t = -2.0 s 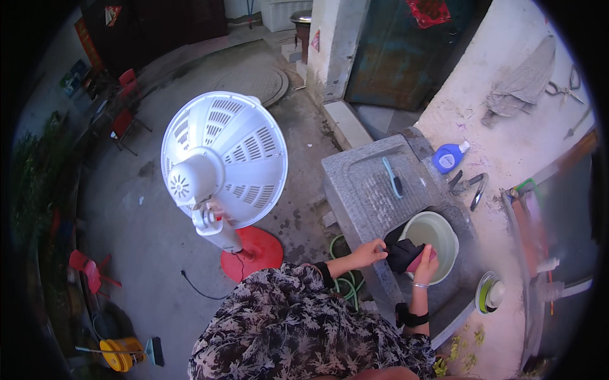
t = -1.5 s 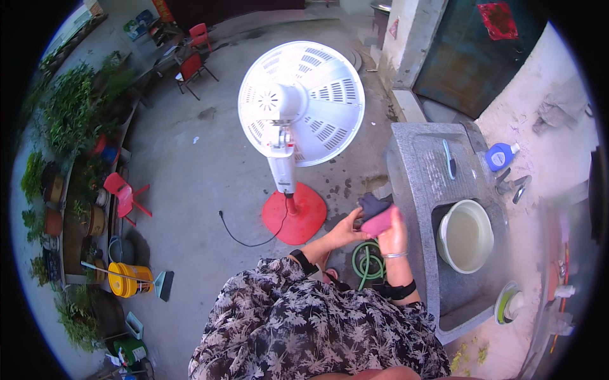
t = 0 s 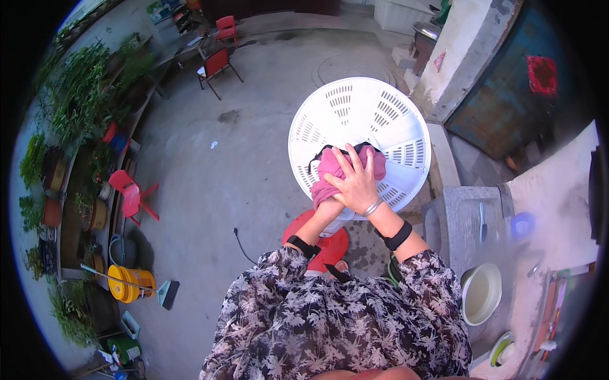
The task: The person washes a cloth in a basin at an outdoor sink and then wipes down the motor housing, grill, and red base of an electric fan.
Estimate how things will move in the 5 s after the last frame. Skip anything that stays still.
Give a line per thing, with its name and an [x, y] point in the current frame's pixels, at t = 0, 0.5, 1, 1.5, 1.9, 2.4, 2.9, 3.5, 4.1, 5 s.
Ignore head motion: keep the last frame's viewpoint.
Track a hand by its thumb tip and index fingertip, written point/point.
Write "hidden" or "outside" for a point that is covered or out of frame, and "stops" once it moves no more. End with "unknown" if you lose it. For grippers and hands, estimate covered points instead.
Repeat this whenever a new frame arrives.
pink and black cloth: [341, 169] [336, 129] [384, 186] [413, 142] [414, 116] [429, 180] [431, 118] [450, 169] [442, 204] [424, 127]
white pedestal fan with red base: [358, 150] [359, 155] [354, 151] [356, 150] [353, 156] [361, 162] [368, 166] [386, 182] [394, 185] [400, 191]
left hand: [352, 195]/[346, 176] [360, 187]/[330, 156] [362, 187]/[337, 160] [370, 183]/[354, 164] [370, 196]/[353, 172] [373, 194]/[355, 166] [381, 205]/[370, 181] [383, 205]/[369, 171] [395, 219]/[389, 193] [386, 224]/[384, 192]
right hand: [335, 192]/[328, 177] [354, 124]/[346, 124] [377, 210]/[380, 200] [394, 150]/[399, 138] [407, 94]/[413, 92] [443, 155]/[448, 164] [415, 99]/[423, 97] [455, 137]/[460, 146] [434, 193]/[443, 183] [387, 128]/[390, 123]

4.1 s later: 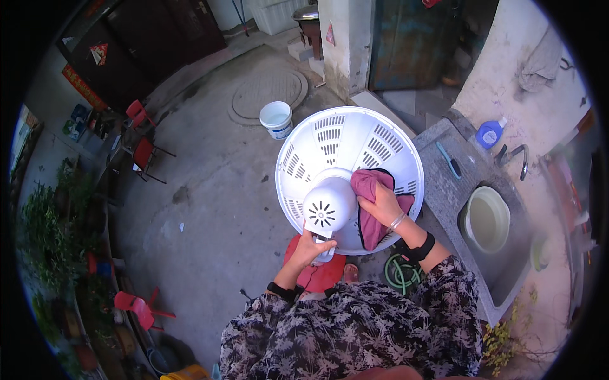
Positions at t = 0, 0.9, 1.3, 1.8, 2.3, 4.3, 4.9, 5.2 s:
pink and black cloth: [376, 201] [323, 131] [324, 128] [386, 181] [385, 178] [321, 220] [255, 230] [256, 230]
white pedestal fan with red base: [343, 186] [329, 192] [332, 197] [356, 202] [353, 188] [274, 200] [256, 227] [254, 219]
left hand: [336, 243]/[320, 218] [328, 255]/[312, 225] [325, 253]/[304, 225] [331, 253]/[318, 226] [329, 244]/[321, 223] [298, 252]/[270, 233] [254, 258]/[254, 250] [231, 236]/[234, 234]
right hand: [360, 197]/[366, 180] [287, 158]/[291, 148] [312, 148]/[314, 138] [377, 212]/[379, 200] [389, 173]/[395, 163] [322, 217]/[323, 211] [263, 232]/[265, 220] [267, 233]/[265, 221]

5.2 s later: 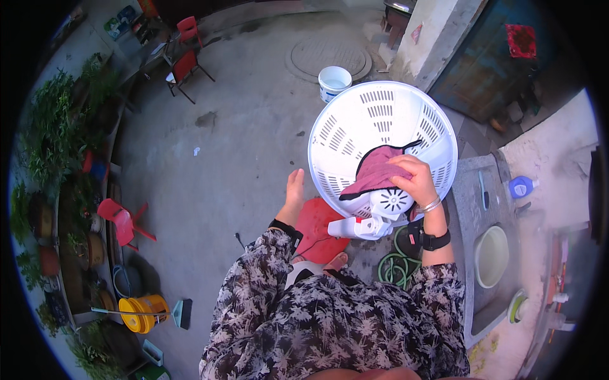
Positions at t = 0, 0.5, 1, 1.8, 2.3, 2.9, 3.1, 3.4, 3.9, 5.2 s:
pink and black cloth: [380, 171] [372, 144] [322, 86] [289, 124] [321, 183] [330, 101] [299, 128] [334, 145] [345, 111] [362, 135]
white pedestal fan with red base: [383, 160] [384, 156] [372, 150] [369, 148] [366, 141] [370, 141] [366, 137] [369, 139] [371, 141] [368, 130]
left hand: [303, 169]/[300, 168] [307, 125]/[322, 131] [279, 113]/[301, 123] [278, 108]/[300, 121] [285, 108]/[300, 117] [298, 123]/[303, 121] [295, 124]/[300, 122] [297, 123]/[303, 121] [301, 121]/[305, 119] [347, 177]/[358, 164]
right hand: [394, 178]/[394, 166] [384, 155]/[389, 146] [315, 89]/[322, 82] [283, 132]/[287, 125] [312, 189]/[314, 187] [336, 101]/[349, 91] [302, 149]/[308, 140] [328, 158]/[331, 154] [327, 136]/[333, 120] [345, 154]/[347, 145]

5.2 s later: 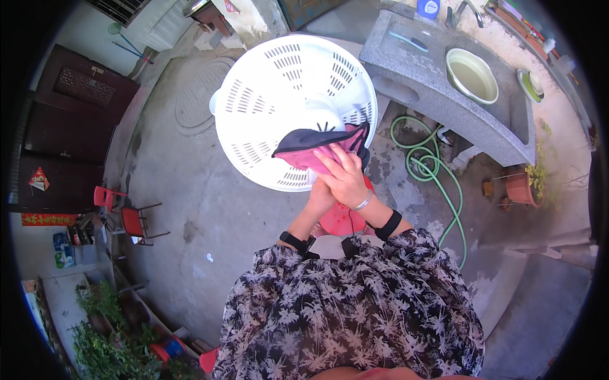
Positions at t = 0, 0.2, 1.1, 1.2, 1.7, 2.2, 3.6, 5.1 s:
pink and black cloth: [319, 148] [360, 164] [377, 152] [375, 160] [385, 245] [382, 217] [428, 122] [448, 128]
white pedestal fan with red base: [303, 119] [310, 117] [313, 129] [313, 129] [313, 129] [313, 129] [314, 150] [328, 142]
left hand: [342, 182]/[338, 164] [347, 180]/[346, 167] [458, 301]/[476, 293] [461, 309]/[479, 299] outside outside [410, 184]/[376, 171] [390, 215]/[357, 209]
right hand: [327, 179]/[319, 170] [356, 196]/[347, 186] [384, 175]/[376, 160] [382, 180]/[375, 166] [391, 224]/[393, 209] [374, 214]/[382, 179] [419, 156]/[417, 134] [443, 86]/[441, 69]

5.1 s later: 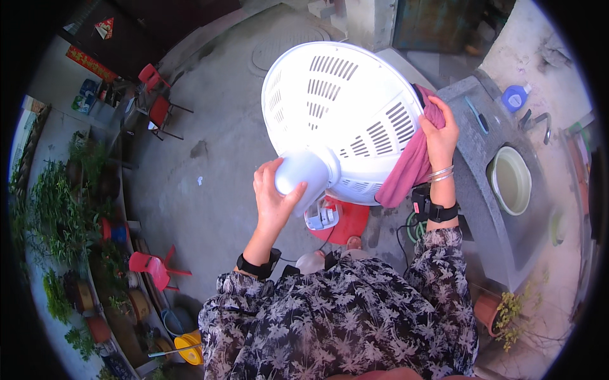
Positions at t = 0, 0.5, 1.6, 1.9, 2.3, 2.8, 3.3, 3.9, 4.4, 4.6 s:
pink and black cloth: [411, 157] [393, 168] [334, 224] [335, 225] [337, 227] [340, 229] [337, 233] [339, 241] [329, 234] [325, 232]
white pedestal fan with red base: [335, 135] [333, 136] [323, 115] [328, 95] [336, 100] [341, 89] [349, 86] [353, 88] [341, 99] [340, 90]
left hand: [303, 186]/[279, 162] [317, 172]/[310, 155] [300, 194]/[284, 171] [309, 217]/[278, 170] [311, 235]/[277, 179] [318, 227]/[287, 176] [318, 219]/[293, 173] [325, 217]/[302, 169] [324, 234]/[286, 183] [322, 225]/[284, 179]
right hand: [425, 117]/[430, 100] [384, 158]/[386, 150] [332, 168]/[323, 166] [343, 181]/[332, 166] [345, 204]/[334, 173] [354, 190]/[339, 176] [350, 184]/[339, 176] [346, 191]/[340, 173] [342, 209]/[339, 172] [344, 197]/[337, 172]

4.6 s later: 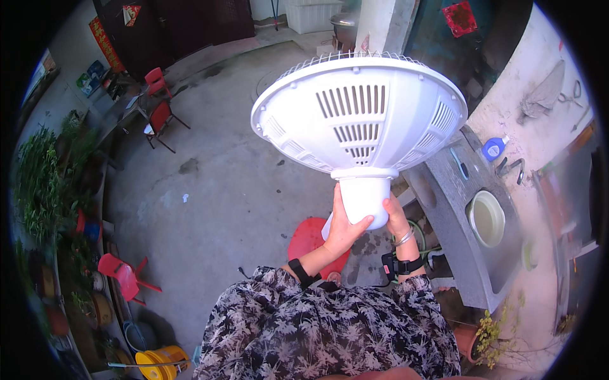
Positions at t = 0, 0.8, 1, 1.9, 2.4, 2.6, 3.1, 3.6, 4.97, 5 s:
pink and black cloth: [357, 235] [339, 232] [340, 226] [257, 139] [265, 133] [264, 139] hidden hidden [154, 60] [153, 59]
white pedestal fan with red base: [360, 129] [328, 133] [344, 123] [294, 87] [293, 84] [258, 78] [242, 70] [235, 78] [178, 55] [177, 54]
left hand: [373, 218]/[341, 182] [271, 242]/[274, 227] [252, 230]/[256, 219] [214, 113]/[217, 111] [207, 98]/[211, 93] [198, 103]/[204, 87] [174, 103]/[182, 77] [165, 110]/[174, 93] [149, 83]/[159, 75] [148, 83]/[157, 74]
right hand: [387, 199]/[373, 185] [376, 203]/[365, 194] [369, 198]/[364, 191] [274, 121]/[284, 124] [279, 116]/[288, 114] [277, 121]/[289, 116] [262, 110]/[282, 106] [282, 101]/[296, 100] [154, 56]/[155, 48] [153, 56]/[154, 49]

